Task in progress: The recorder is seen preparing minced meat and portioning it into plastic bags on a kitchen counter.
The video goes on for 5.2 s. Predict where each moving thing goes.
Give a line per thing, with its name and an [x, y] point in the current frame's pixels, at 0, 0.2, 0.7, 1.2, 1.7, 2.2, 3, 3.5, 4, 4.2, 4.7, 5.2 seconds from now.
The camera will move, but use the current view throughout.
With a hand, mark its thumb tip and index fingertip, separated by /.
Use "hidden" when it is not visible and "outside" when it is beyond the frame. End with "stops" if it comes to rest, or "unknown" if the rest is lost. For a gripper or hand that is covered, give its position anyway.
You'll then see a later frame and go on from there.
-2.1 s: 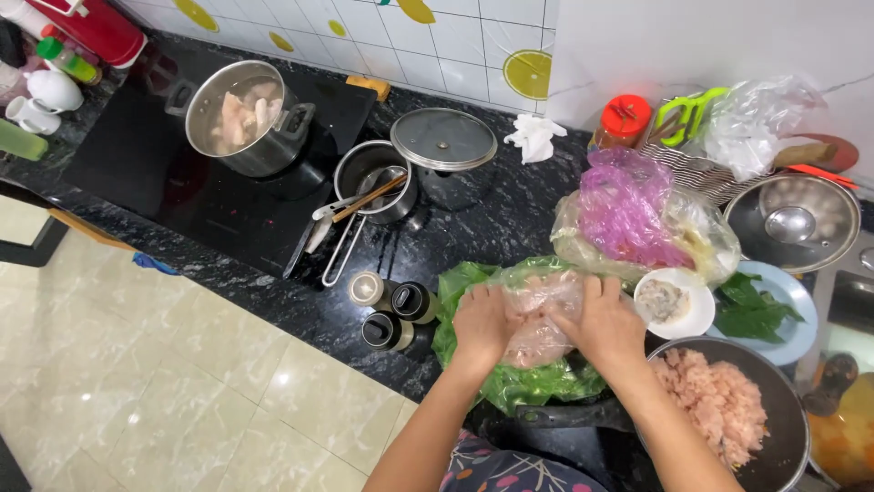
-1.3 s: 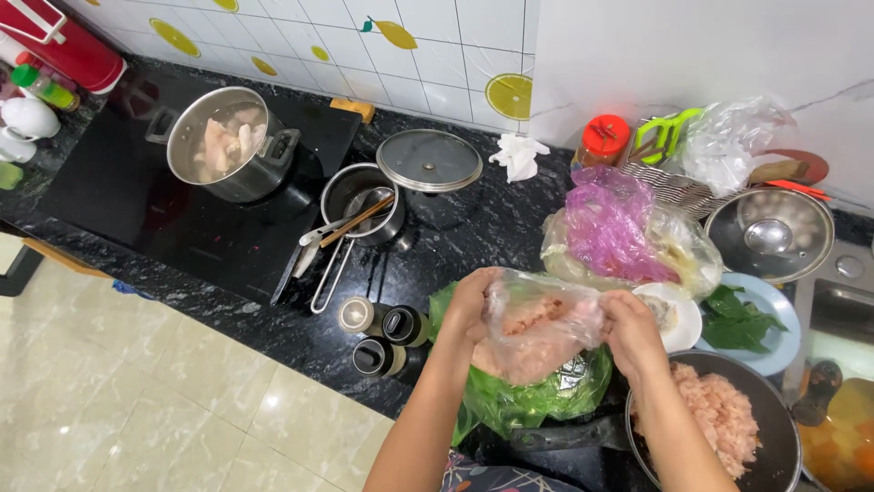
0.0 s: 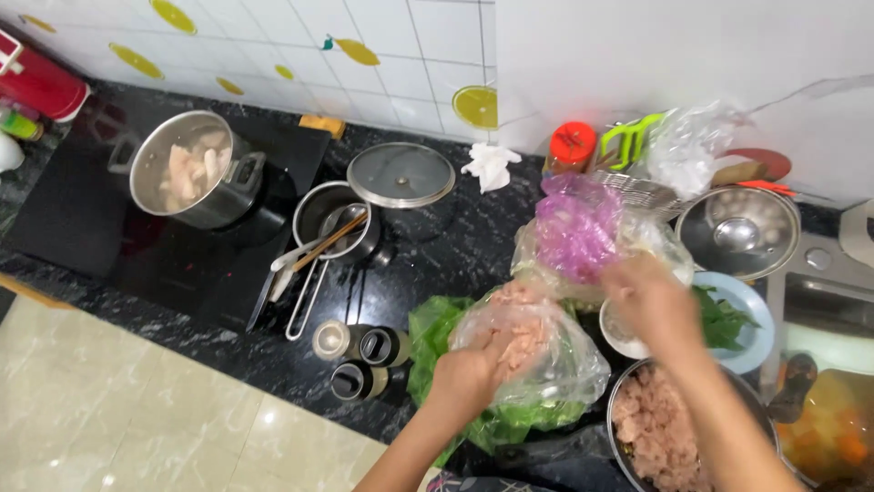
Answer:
clear plastic bag of seasoned minced meat: [526, 348] [541, 346] [537, 375] stops
thin clear plastic portion bag: [692, 146] [692, 146] [705, 140] [873, 49] [865, 112] [758, 181] [722, 229] [660, 336] [540, 412] [459, 444] [407, 450] [416, 447]
black frying pan of minced meat: [687, 430] [687, 430] [687, 430] [687, 430] [687, 430] [687, 430] [687, 430] [687, 430] [687, 430] [687, 430] [700, 441] [715, 438]
left hand: [507, 364]/[507, 332] [543, 359]/[531, 353] [692, 192]/[704, 177] [681, 188]/[674, 189] [781, 132]/[795, 138] [776, 135]/[761, 148] [713, 210]/[669, 141] [620, 327]/[633, 269] [491, 439]/[515, 434] [374, 487]/[378, 454] outside/[336, 468] [335, 491]/[345, 465]
right hand: [603, 283]/[599, 273] [697, 180]/[710, 173] [745, 124]/[752, 120] outside outside outside [861, 206]/[840, 189] [700, 433]/[684, 408] [608, 481]/[598, 441] outside outside/[576, 450] [588, 441]/[591, 416]

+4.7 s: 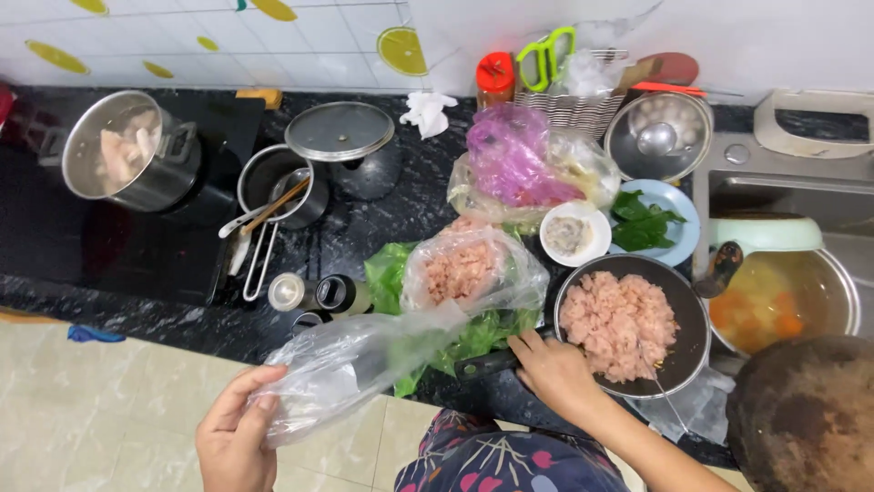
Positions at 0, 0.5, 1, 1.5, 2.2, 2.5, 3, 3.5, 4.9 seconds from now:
thin clear plastic portion bag: [358, 366] [365, 359] [493, 371] [486, 364] [489, 364] [485, 368] [494, 342] [497, 354] [516, 339]
black frying pan of minced meat: [632, 325] [643, 319] [649, 318] [658, 302] [655, 308] [657, 311] [645, 313] stops
left hand: [272, 400]/[277, 373] [281, 396]/[288, 373] [447, 349]/[443, 300] [446, 343]/[454, 328] [443, 346]/[451, 329] [440, 348]/[451, 328] [446, 328]/[454, 306] [462, 376]/[462, 359] [493, 387]/[505, 369]
right hand: [521, 377]/[511, 340] [522, 331]/[522, 307] [527, 338]/[528, 312] [530, 267]/[543, 247] [527, 264]/[542, 251] [535, 256]/[551, 240] [484, 304]/[475, 273] [521, 332]/[513, 306] [535, 358]/[541, 326]

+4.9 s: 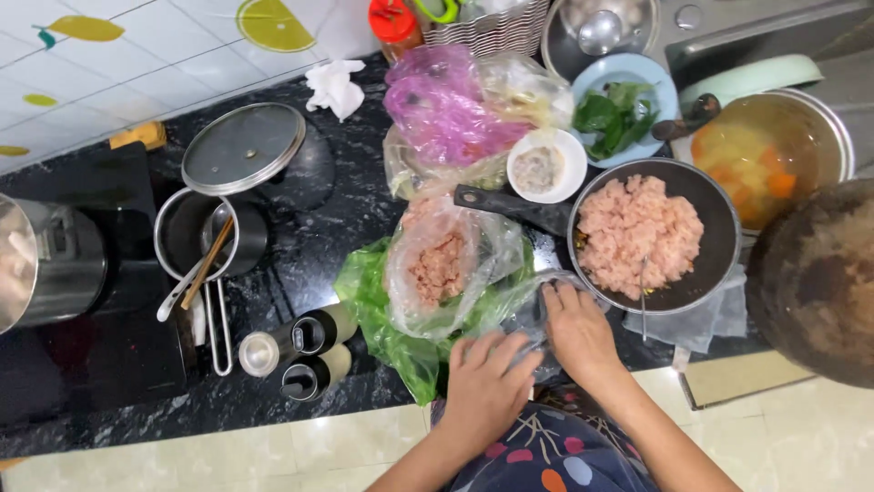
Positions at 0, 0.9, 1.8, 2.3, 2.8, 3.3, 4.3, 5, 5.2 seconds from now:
clear plastic bag of seasoned minced meat: [447, 269] [447, 269] [447, 269] [447, 269] [443, 264] [428, 268] [436, 270] [444, 269] [446, 270]
thin clear plastic portion bag: [529, 321] [516, 330] [517, 332] [482, 338] stops
metal spoon: [643, 290] [643, 290] [644, 283] [682, 281] [461, 275] [435, 268] [452, 266] [477, 264] [468, 274]
left hand: [521, 379]/[527, 356] [489, 360]/[479, 322] [469, 381]/[476, 363] [425, 255]/[414, 238] [392, 243]/[391, 236] [388, 255]/[387, 241] [391, 257]/[391, 242] [411, 299]/[376, 272] [414, 298]/[387, 268]
right hand: [552, 324]/[547, 289] [515, 276]/[514, 265] [623, 311]/[640, 277] [712, 321]/[705, 291] [515, 312]/[497, 284] [468, 304]/[452, 274] [499, 307]/[482, 284] [512, 290]/[498, 275] [496, 293]/[489, 284]

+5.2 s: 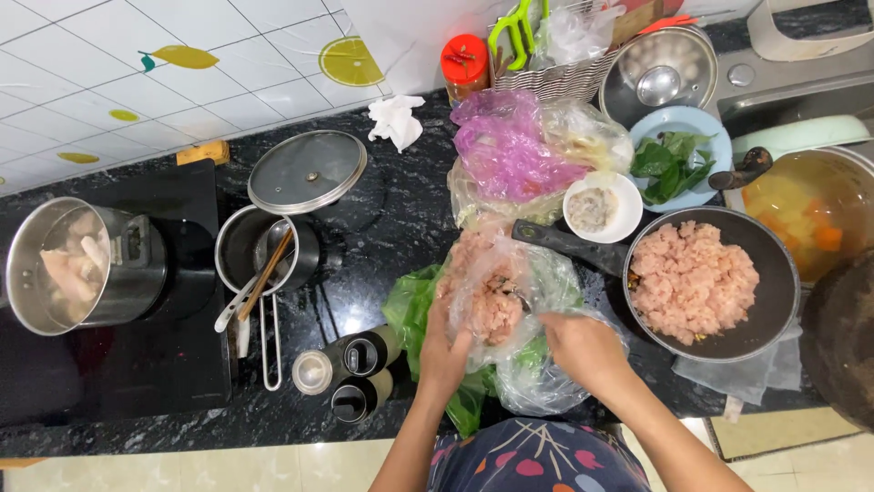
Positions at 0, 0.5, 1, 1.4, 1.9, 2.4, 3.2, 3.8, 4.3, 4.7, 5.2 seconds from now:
thin clear plastic portion bag: [544, 373] [544, 373] [544, 373] [544, 373] [544, 373] [576, 384] [569, 375] [554, 375] stops
metal spoon: [527, 307] [508, 313] [514, 317] [512, 321] [536, 317] [616, 362] [581, 376] [539, 309] [495, 301] [494, 305] [506, 291]
left hand: [466, 327]/[438, 295] [458, 324]/[444, 290] [444, 320]/[444, 304] [449, 321]/[454, 311] [448, 319]/[450, 307] [547, 435]/[551, 415] [540, 431]/[542, 407] [463, 360]/[432, 329] [456, 319]/[460, 296] [441, 321]/[450, 299] [433, 335]/[436, 321]
right hand: [550, 328]/[542, 318] [521, 327]/[510, 318] [533, 327]/[519, 318] [532, 331]/[516, 321] [565, 332]/[548, 320] [652, 386]/[631, 369] [613, 415]/[603, 387] [561, 349]/[556, 327] [503, 320]/[496, 303] [511, 318]/[499, 302] [541, 328]/[529, 306]

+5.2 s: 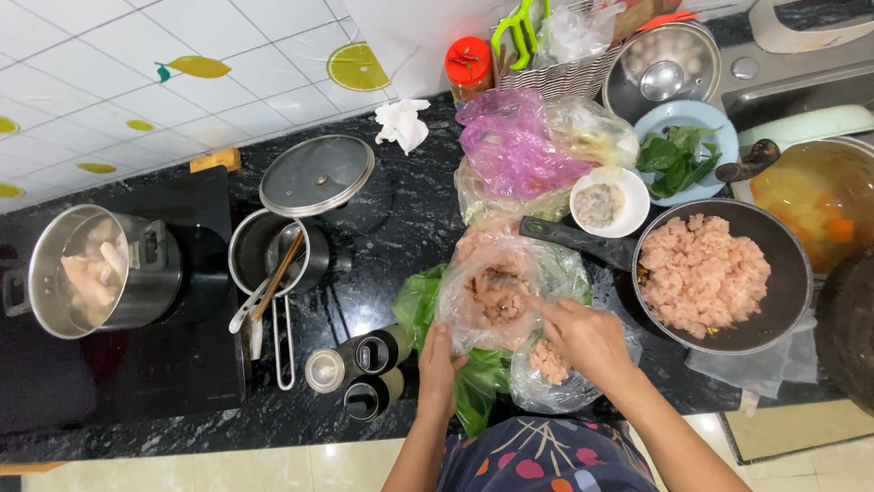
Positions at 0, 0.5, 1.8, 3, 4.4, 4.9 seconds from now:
thin clear plastic portion bag: [560, 366] [560, 366] [560, 366] [582, 366] [572, 373] [572, 373]
metal spoon: [511, 283] [508, 285] [554, 321] [627, 367] [521, 316] [603, 358]
left hand: [440, 330]/[443, 317] [444, 327]/[452, 317] [442, 323]/[439, 311] [584, 446]/[579, 421] [467, 354]/[481, 353] [465, 356]/[477, 355]
right hand: [547, 319]/[534, 297] [536, 313]/[521, 289] [591, 347]/[575, 327] [664, 403]/[656, 381] [543, 331]/[529, 317] [641, 389]/[629, 366]

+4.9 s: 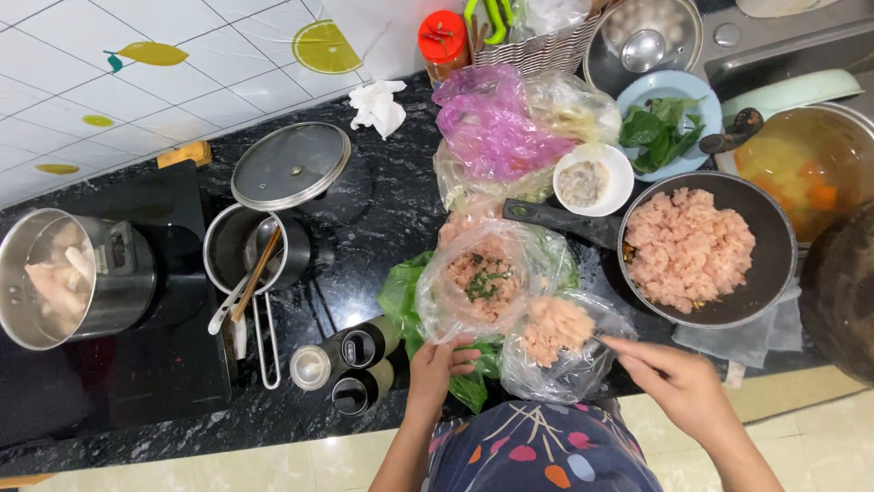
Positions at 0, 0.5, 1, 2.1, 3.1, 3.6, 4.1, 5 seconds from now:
thin clear plastic portion bag: [560, 353] [560, 353] [560, 353] [560, 353] [560, 353] [567, 350] [567, 355] [580, 353]
metal spoon: [587, 333] [595, 342] [566, 289] [484, 272] [559, 311] [573, 360] [589, 373] [630, 346]
left hand: [450, 340]/[463, 337] [462, 335]/[451, 318] [459, 327]/[455, 316] [446, 307]/[447, 294] [435, 330]/[439, 321] [532, 369]/[520, 365] [502, 382]/[512, 343] [522, 361]/[524, 354]
right hand: [625, 362]/[612, 341] [633, 381]/[621, 352] [600, 332]/[593, 308] [504, 289]/[492, 280] [597, 336]/[582, 318] [599, 403]/[586, 368] [601, 379]/[644, 328] [656, 347]/[671, 347]

